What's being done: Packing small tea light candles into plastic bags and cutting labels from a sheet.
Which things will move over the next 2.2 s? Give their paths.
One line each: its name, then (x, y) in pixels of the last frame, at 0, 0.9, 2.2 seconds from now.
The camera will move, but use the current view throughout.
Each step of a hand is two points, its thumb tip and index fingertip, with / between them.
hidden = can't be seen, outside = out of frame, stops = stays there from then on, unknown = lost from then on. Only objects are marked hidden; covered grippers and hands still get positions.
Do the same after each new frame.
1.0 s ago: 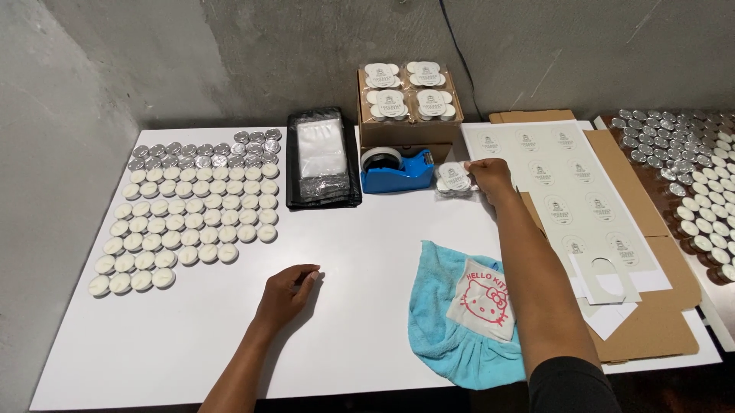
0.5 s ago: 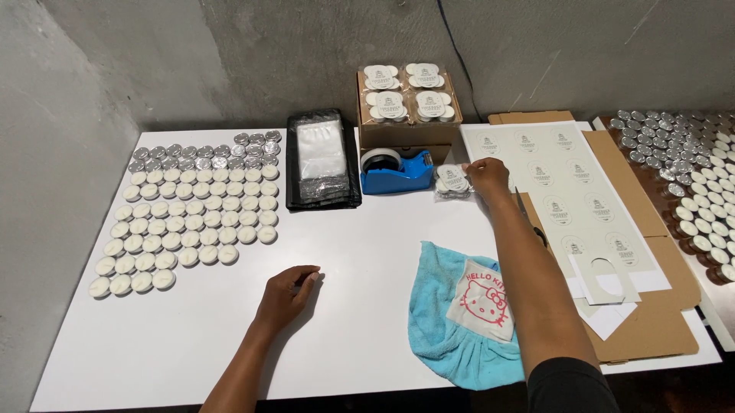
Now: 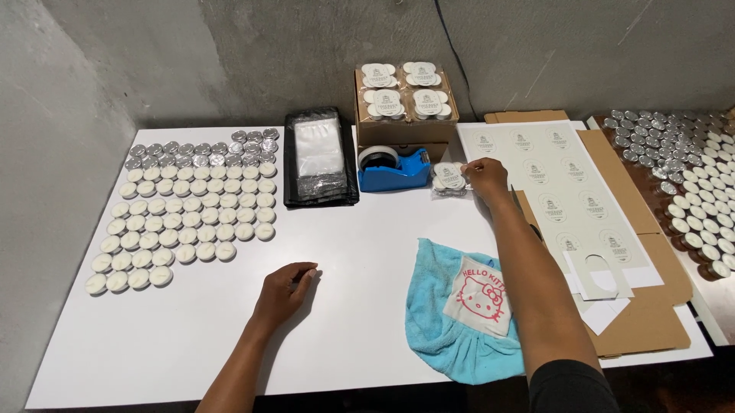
black-handled scissors: (522, 218) (520, 222) (536, 244)
left hand: (312, 271)/(314, 266) (320, 270)/(322, 265) (336, 274)/(340, 271)
right hand: (468, 169)/(468, 166) (528, 241)/(528, 237) (517, 234)/(525, 229)

